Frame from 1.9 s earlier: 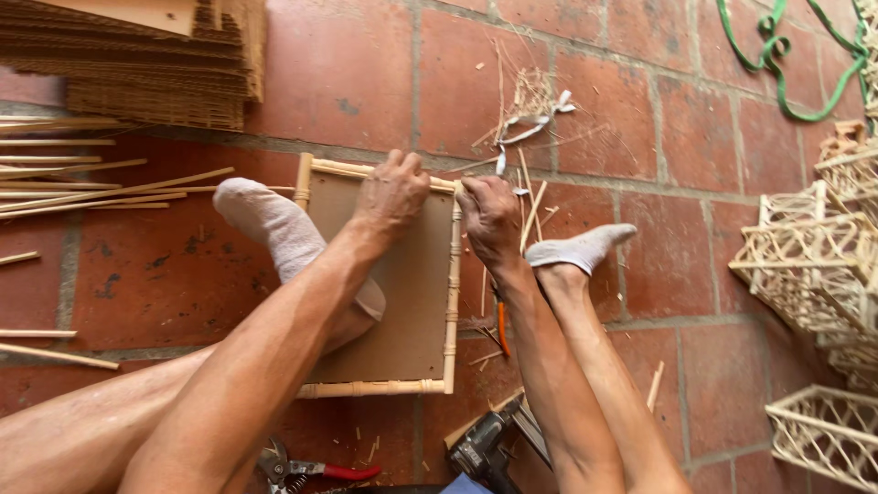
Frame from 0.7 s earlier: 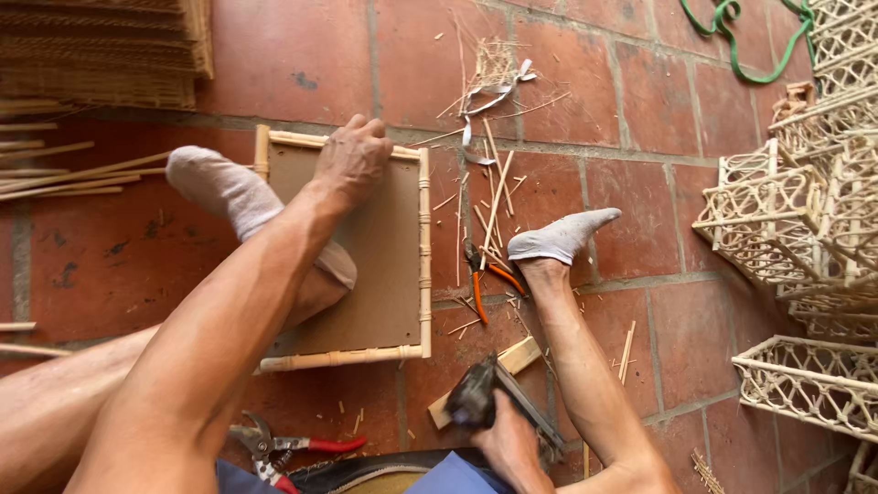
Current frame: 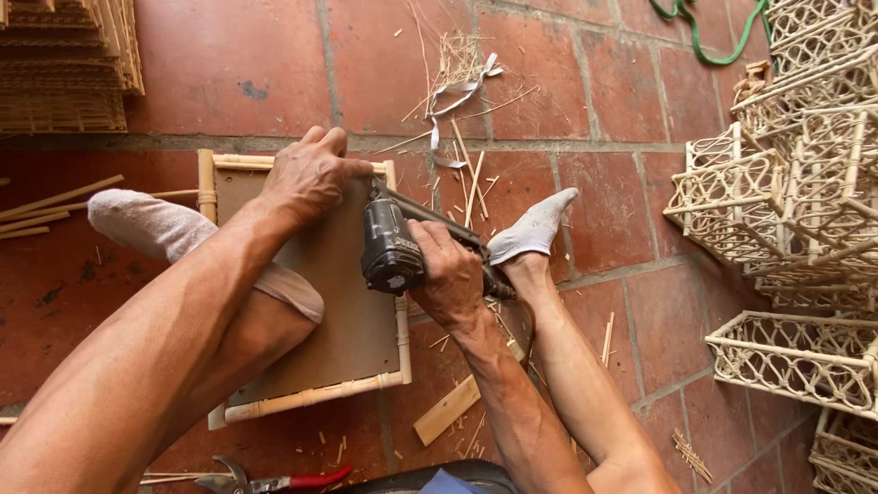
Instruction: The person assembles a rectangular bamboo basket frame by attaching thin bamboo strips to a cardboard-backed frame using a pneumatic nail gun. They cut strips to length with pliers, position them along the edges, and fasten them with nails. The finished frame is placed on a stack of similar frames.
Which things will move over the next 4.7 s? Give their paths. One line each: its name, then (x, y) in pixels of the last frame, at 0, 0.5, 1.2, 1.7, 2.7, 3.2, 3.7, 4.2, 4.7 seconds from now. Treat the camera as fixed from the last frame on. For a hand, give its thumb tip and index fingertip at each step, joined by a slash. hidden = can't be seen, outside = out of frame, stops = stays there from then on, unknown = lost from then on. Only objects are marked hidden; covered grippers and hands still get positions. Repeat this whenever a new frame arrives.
black pneumatic nail gun: (401, 244) (400, 237) (391, 234) (359, 236) (305, 238) (273, 239) (262, 239) (258, 238) (240, 235)
left hand: (344, 170)/(375, 172) (352, 176)/(374, 169) (352, 173)/(376, 170) (329, 177)/(344, 172) (290, 171)/(300, 170) (233, 165)/(255, 161) (239, 167)/(256, 169) (227, 162)/(241, 159) (219, 161)/(229, 160)
right hand: (406, 255)/(415, 217) (408, 247)/(416, 214) (398, 245)/(411, 212) (374, 244)/(382, 210) (333, 240)/(336, 207) (305, 243)/(302, 204) (296, 238)/(294, 204) (287, 242)/(288, 205) (274, 227)/(271, 194)

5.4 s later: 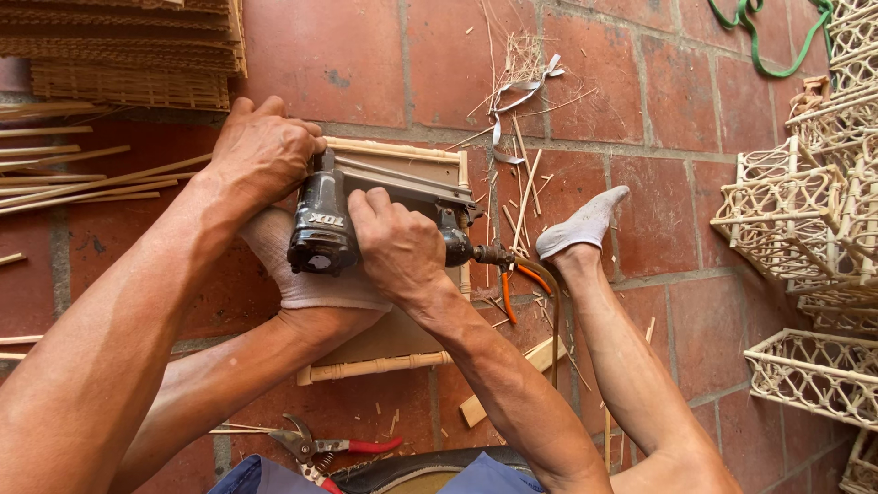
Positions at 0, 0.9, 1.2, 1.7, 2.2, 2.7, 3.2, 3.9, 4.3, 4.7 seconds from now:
black pneumatic nail gun: (335, 222) (532, 344) (525, 344) (525, 344) (525, 344) (525, 344) (525, 344) (541, 335) (565, 327) (630, 278)
thin bamboo strip: (649, 331) (649, 331) (649, 331) (649, 331) (645, 375) (629, 326) (411, 354) (397, 360) (395, 357) (396, 351)
left hand: (311, 153)/(314, 161) (409, 379)/(414, 338) (382, 375)/(408, 344) (351, 371)/(367, 352) (341, 351)/(352, 337) (464, 400)/(476, 372) (451, 353)/(456, 343) (442, 353)/(446, 350) stops
right hand: (363, 215)/(361, 188) (534, 356)/(529, 361) (541, 333)/(551, 341) (556, 236)/(553, 234) (627, 400)/(633, 405) (604, 323)/(597, 318) (514, 342)/(515, 326) (545, 357)/(571, 346) (563, 351)/(569, 332) (624, 302)/(617, 261)

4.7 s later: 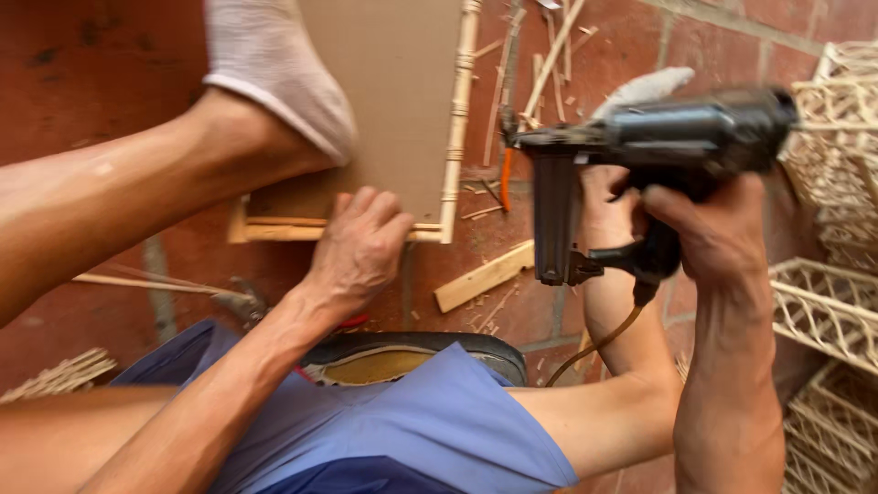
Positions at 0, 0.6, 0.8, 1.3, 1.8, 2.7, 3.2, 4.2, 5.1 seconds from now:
black pneumatic nail gun: (665, 148) (497, 152) (486, 151) (478, 146) (445, 141) (412, 134) (400, 127) (331, 124) (309, 126)
left hand: (396, 234)/(405, 231) (399, 244)/(419, 231) (396, 244)/(420, 230) (394, 239)/(410, 231) (381, 247)/(393, 223) (355, 242)/(356, 220) (344, 244)/(343, 218) (278, 236)/(278, 215) (272, 239)/(274, 217)
right hand: (641, 192)/(645, 136) (514, 205)/(505, 170) (511, 203)/(505, 172) (505, 197)/(494, 168) (477, 195)/(461, 159) (450, 185)/(443, 154) (444, 178)/(441, 152) (371, 182)/(360, 134) (354, 180)/(346, 135)

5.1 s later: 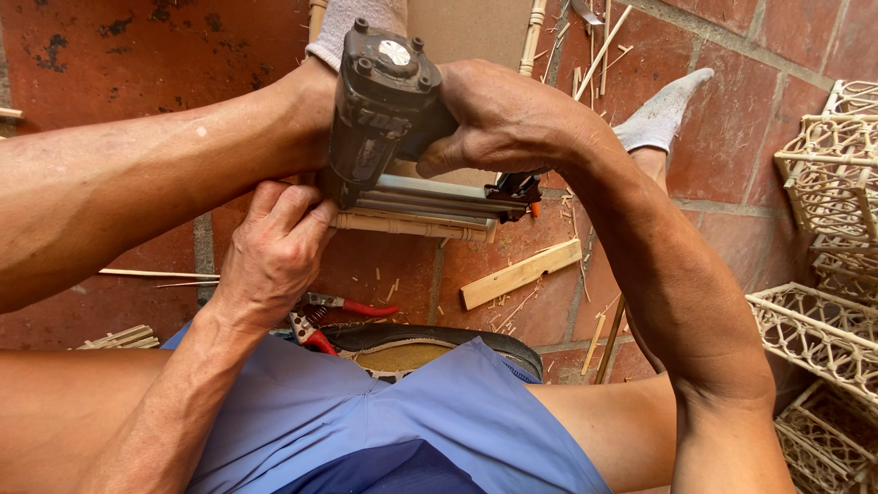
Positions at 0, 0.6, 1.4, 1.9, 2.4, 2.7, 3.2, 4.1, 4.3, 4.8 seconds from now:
black pneumatic nail gun: (384, 118) (586, 257) (559, 242) stops
cardboard-backed bamboo basket frame: (446, 41) (446, 41) (446, 41) (417, 198) (429, 171) stops
long thin bamboo strip: hidden hidden hidden hidden hidden hidden outside outside outside (446, 20)
left hand: (330, 225)/(335, 204) (303, 202)/(286, 178) (308, 200)/(298, 194) (296, 170)/(240, 140) (337, 247)/(264, 198) (370, 299)/(361, 260) (267, 126)/(261, 124) outside outside (423, 31)/(414, 41)
right hand: (424, 173)/(417, 129) (580, 272)/(589, 252) (500, 196)/(497, 184) (355, 274)/(346, 264) (475, 225)/(466, 208) (709, 160)/(685, 154) (541, 73)/(524, 85) (559, 127)/(558, 124) (555, 132)/(548, 133) (522, 86)/(516, 32)

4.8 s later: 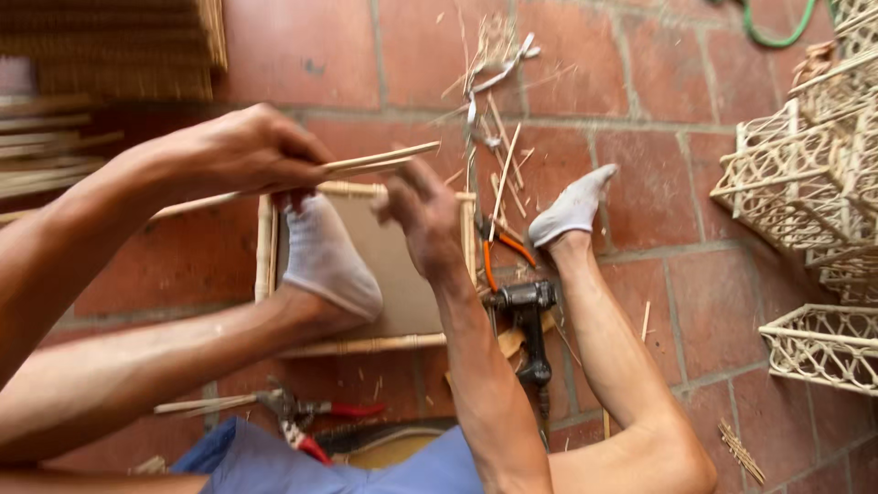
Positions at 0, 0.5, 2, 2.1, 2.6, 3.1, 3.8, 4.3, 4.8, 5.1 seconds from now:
red-handled pruning shears: (302, 419) (302, 419) (302, 419) (302, 419) (302, 419) (302, 419) (302, 419) (302, 419) (279, 420) (276, 434)
long thin bamboo strip: (329, 167) (377, 176) (371, 210) (367, 209) (369, 198) (367, 194) (356, 208) (322, 195) (274, 177) (439, 193)
left hand: (324, 176)/(326, 183) (275, 178)/(280, 159) (419, 198)/(442, 218) (400, 173)/(414, 186) (261, 187)/(261, 178) (282, 189)/(272, 180) (349, 246)/(352, 251) (362, 290)/(372, 297) (274, 220)/(311, 216) (313, 227)/(303, 229)
right hand: (400, 192)/(393, 162) (439, 173)/(434, 166) (472, 212)/(472, 211) (464, 202)/(469, 203) (459, 198)/(469, 192) (461, 189)/(470, 186) (463, 202)/(467, 196) (470, 274)/(473, 280) (293, 457)/(306, 388) (305, 464)/(302, 424)

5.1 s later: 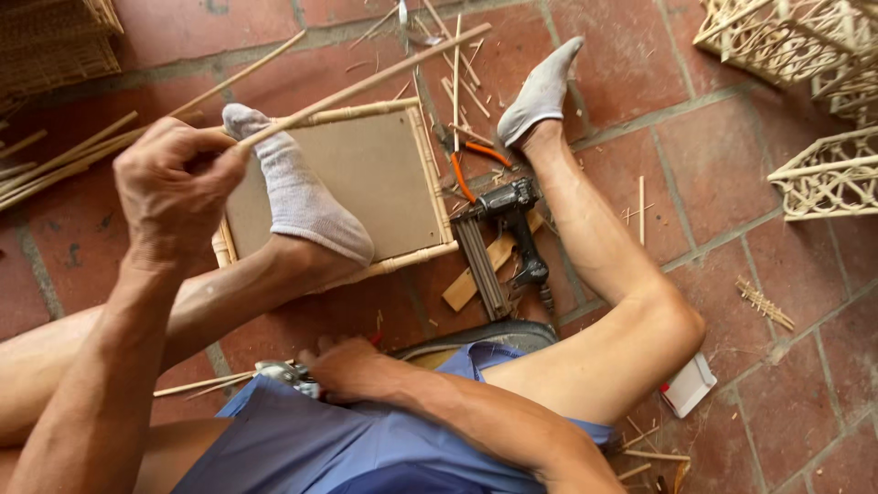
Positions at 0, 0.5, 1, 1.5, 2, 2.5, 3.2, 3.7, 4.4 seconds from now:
red-handled pruning shears: (291, 376) (426, 260) (367, 293) (452, 329) (446, 313) stops
long thin bamboo strip: (364, 82) (480, 167) (430, 205) (509, 207) (509, 207) (521, 207) (461, 275) (347, 141) (294, 103)
short bamboo offcut: hidden hidden (221, 307) (183, 277) (141, 244) (93, 206) stops
left hand: (236, 150)/(227, 155) (358, 208)/(347, 208) (342, 250)/(328, 250) (344, 198)/(349, 204) (258, 93)/(258, 91) (409, 228)/(406, 221) (433, 242)/(431, 207) (447, 139)/(448, 132) (363, 89)/(366, 89)
right hand: (326, 396)/(316, 363) (408, 301)/(420, 241) (358, 327)/(354, 300) (462, 346)/(443, 321) (471, 231)/(475, 208) (465, 260)/(472, 243) (468, 280)/(474, 275) (483, 137)/(478, 124) (397, 94)/(397, 81)

